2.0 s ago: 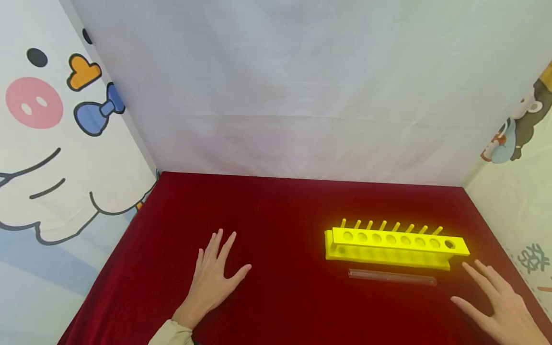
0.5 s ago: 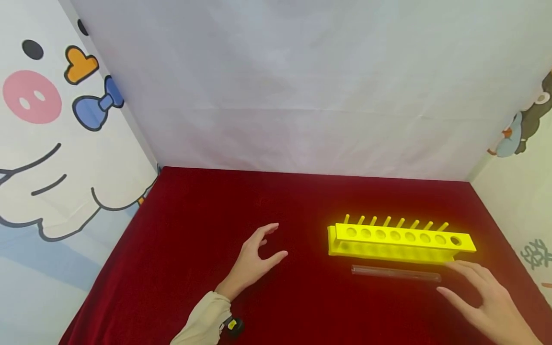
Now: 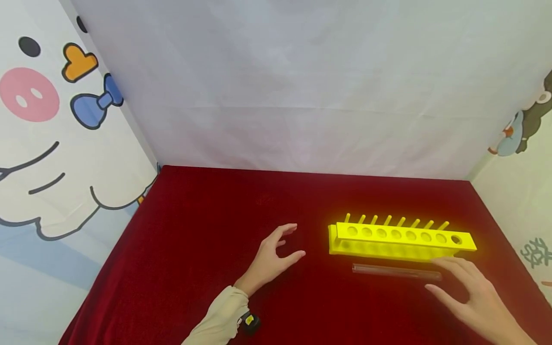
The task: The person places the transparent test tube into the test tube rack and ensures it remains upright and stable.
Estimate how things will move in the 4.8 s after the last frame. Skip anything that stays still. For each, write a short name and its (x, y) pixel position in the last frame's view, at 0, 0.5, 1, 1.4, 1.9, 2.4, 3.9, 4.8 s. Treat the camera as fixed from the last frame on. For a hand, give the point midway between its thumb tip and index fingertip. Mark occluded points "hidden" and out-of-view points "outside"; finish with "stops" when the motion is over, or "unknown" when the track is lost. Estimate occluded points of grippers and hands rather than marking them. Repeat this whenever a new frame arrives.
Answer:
left hand: (296, 236) (306, 231) (322, 230) (333, 228) stops
right hand: (414, 267) (406, 267) (397, 264) (390, 263) (381, 265) (375, 265) (379, 268) (386, 267)

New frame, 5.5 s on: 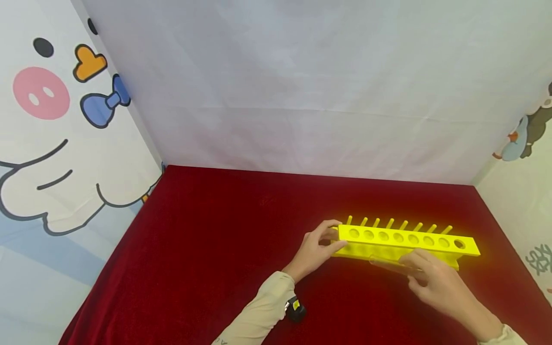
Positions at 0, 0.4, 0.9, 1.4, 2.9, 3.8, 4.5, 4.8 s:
transparent test tube: (411, 271) (415, 269) (420, 267) (424, 266) (445, 254) (459, 248) (468, 242) (471, 240)
right hand: (393, 266) (397, 263) (400, 262) (404, 261) (427, 249) (444, 244) (452, 238) (455, 237)

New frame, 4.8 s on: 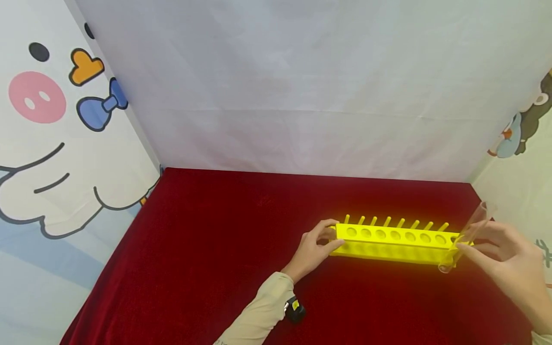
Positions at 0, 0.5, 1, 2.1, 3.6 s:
transparent test tube: (467, 237) (471, 235) (475, 231) (487, 223) (502, 235)
left hand: (334, 229) (334, 229) (333, 229) (334, 229) (329, 242)
right hand: (451, 234) (454, 231) (457, 227) (465, 222) (475, 231)

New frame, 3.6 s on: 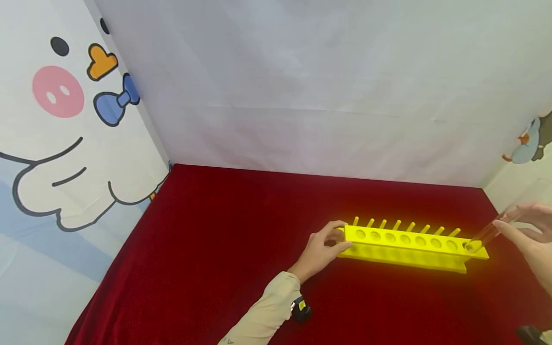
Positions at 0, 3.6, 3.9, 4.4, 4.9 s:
transparent test tube: (506, 217) hidden (477, 211) (476, 213) (473, 216)

